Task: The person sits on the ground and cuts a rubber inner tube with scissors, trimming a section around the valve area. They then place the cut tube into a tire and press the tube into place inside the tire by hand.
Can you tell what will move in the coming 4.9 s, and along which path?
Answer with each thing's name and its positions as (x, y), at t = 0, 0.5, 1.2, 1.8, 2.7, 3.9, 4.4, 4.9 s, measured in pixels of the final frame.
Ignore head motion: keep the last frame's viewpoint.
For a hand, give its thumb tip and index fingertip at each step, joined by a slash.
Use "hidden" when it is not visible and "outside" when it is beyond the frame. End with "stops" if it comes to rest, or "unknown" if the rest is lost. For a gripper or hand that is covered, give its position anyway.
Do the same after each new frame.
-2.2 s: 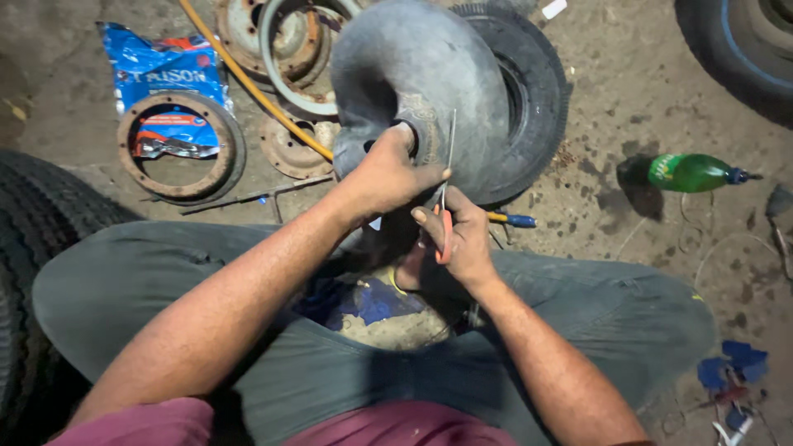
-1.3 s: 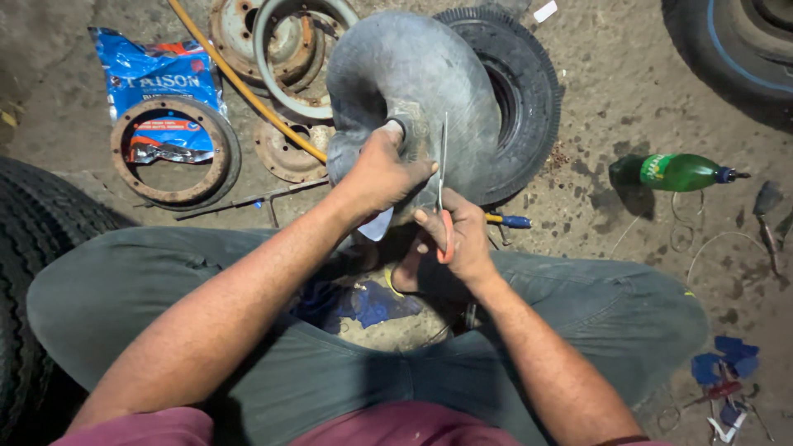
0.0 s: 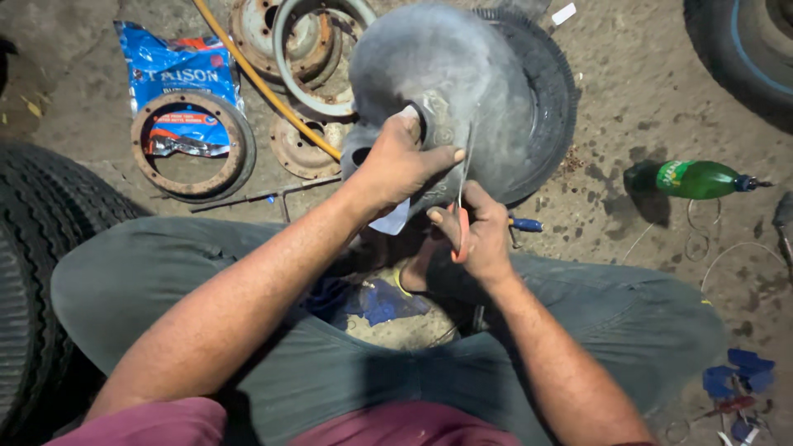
grey rubber inner tube: (440, 99) (451, 99) (458, 102) (448, 111) (451, 107) (459, 99) (456, 103) (453, 107)
left hand: (456, 152)/(458, 118) (451, 166)/(455, 135) (434, 108)/(445, 130) (442, 151)/(438, 122) (454, 172)/(462, 144) (459, 154)/(464, 115) (463, 163)/(468, 121) (460, 170)/(464, 128)

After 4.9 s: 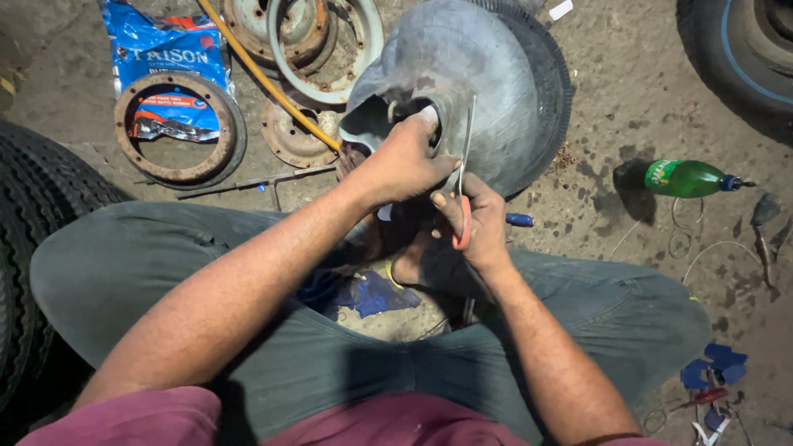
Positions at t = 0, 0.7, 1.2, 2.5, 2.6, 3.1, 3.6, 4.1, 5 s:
grey rubber inner tube: (454, 97) (466, 84) (467, 95) (468, 92) (470, 88) (469, 92) (469, 94) (466, 97) (462, 95)
left hand: (459, 160)/(463, 118) (463, 146)/(474, 101) (461, 152)/(468, 116) (469, 135)/(475, 93) (466, 147)/(475, 106) (462, 151)/(474, 105) (461, 164)/(472, 122) (462, 164)/(475, 134) (458, 146)/(466, 114)
right hand: (436, 193)/(441, 192) (434, 204)/(447, 189) (443, 202)/(440, 183) (435, 198)/(453, 203) (440, 202)/(450, 194) (439, 196)/(446, 196) (438, 198)/(443, 185) (438, 197)/(450, 193) (430, 207)/(443, 204)

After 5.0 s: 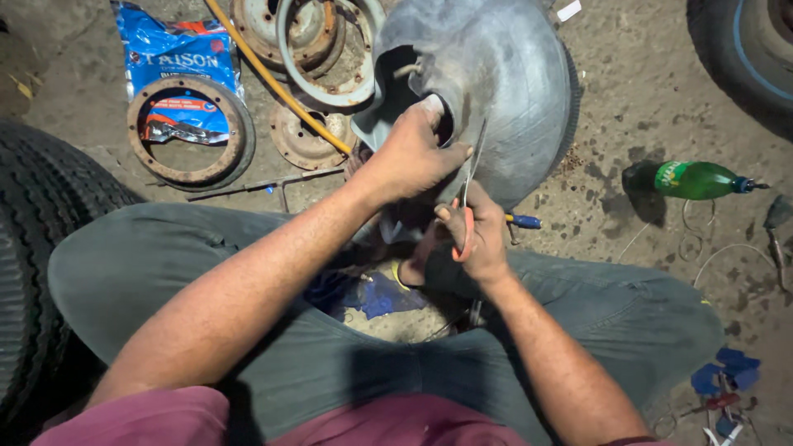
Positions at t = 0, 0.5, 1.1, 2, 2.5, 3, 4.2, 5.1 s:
left hand: (467, 148)/(474, 116) (471, 155)/(481, 120) (470, 160)/(476, 129) (461, 146)/(463, 101) (466, 156)/(473, 122) (460, 160)/(462, 128) stops

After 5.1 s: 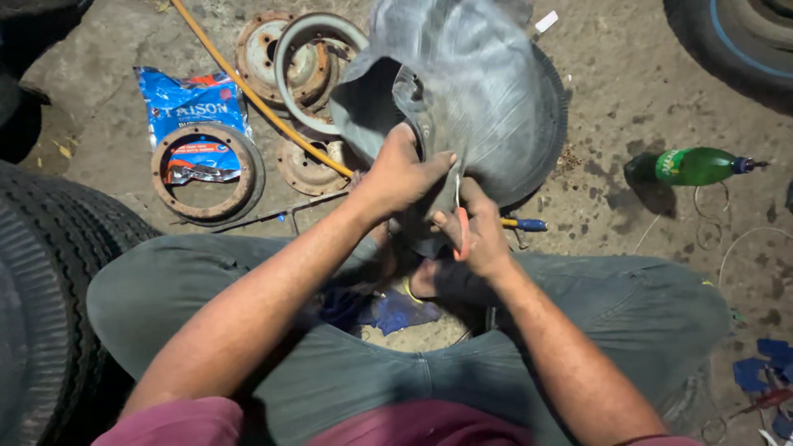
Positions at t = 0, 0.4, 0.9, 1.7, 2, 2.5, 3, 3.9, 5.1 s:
grey rubber inner tube: (454, 104) (450, 109) (447, 111) (460, 105) (456, 112) (454, 118) (452, 115) (454, 116) (441, 116)
left hand: (447, 154)/(447, 135) (443, 162)/(444, 151) (440, 171)/(443, 157) (442, 155)/(447, 126) (445, 161)/(454, 146) (444, 162)/(451, 140) (443, 161)/(448, 147) (445, 173)/(448, 158) (447, 164)/(445, 161)
right hand: (431, 217)/(444, 199) (427, 212)/(438, 204) (423, 212)/(438, 204) (419, 220)/(436, 211) (417, 229)/(427, 204) (432, 222)/(424, 208) (430, 214)/(433, 211) (438, 204)/(433, 200) (431, 215)/(428, 200)

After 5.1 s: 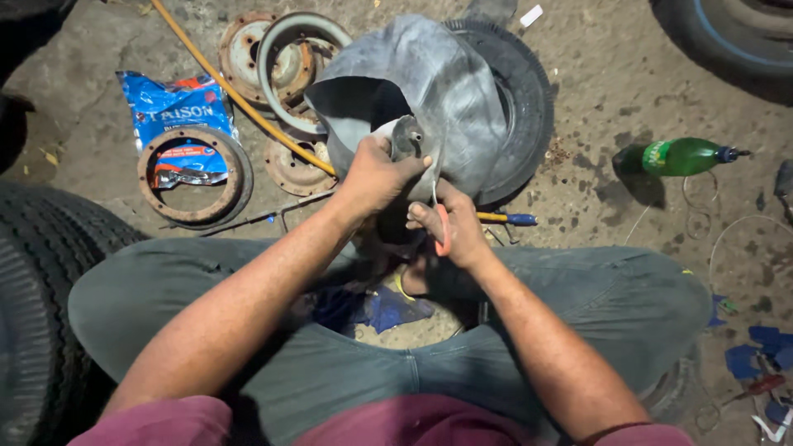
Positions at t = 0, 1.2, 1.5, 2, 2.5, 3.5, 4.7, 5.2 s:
grey rubber inner tube: (419, 111) (429, 117) (428, 120) (416, 117) (430, 111) (422, 104) (425, 125) (443, 123)
orange-handled scissors: (437, 201) (438, 198) (428, 200) (431, 207) (467, 178) (465, 163) (459, 181) (461, 157)
left hand: (426, 159)/(425, 156) (430, 172)/(431, 173) (420, 166)/(421, 158) (416, 161)/(413, 155) (447, 150)/(447, 138) (454, 118)/(449, 112) (455, 133)/(453, 135) outside
right hand: (412, 210)/(410, 195) (414, 206)/(417, 200) (401, 213)/(408, 210) (410, 213)/(411, 205) (445, 182)/(441, 178) (446, 159)/(441, 157) (456, 181)/(449, 196) (460, 153)/(449, 174)

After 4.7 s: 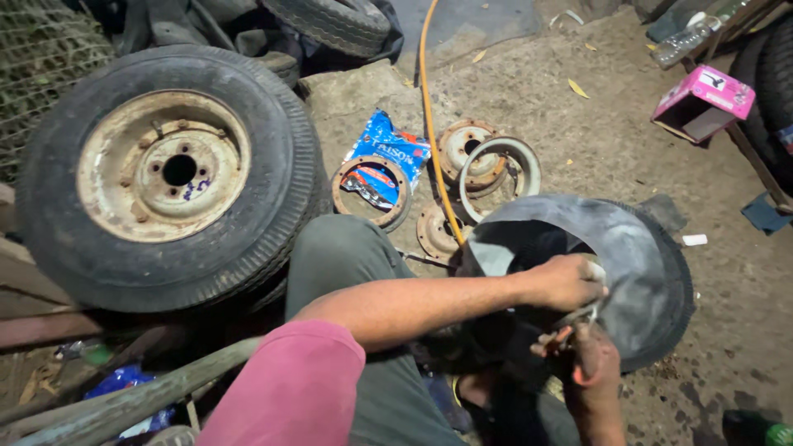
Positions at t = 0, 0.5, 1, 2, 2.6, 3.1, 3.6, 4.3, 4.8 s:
grey rubber inner tube: (582, 273) (588, 280) (566, 267) (560, 270) (558, 271) (559, 274) (560, 272) (555, 272) (556, 252)
orange-handled scissors: (587, 334) (587, 316) (584, 315) (575, 320) (568, 325) (570, 331) (556, 341) (554, 344) (554, 305)
left hand: (609, 294)/(602, 294) (633, 168)/(605, 146) (639, 18)/(572, 62) outside/(545, 53) outside/(550, 29) unknown
right hand: (587, 333)/(568, 341) (589, 312)/(568, 323) (580, 313)/(559, 327) (564, 321)/(549, 331) (559, 323)/(542, 322) (557, 331)/(542, 330) (538, 336)/(532, 339) (537, 341)/(536, 346) (538, 304)/(532, 306)

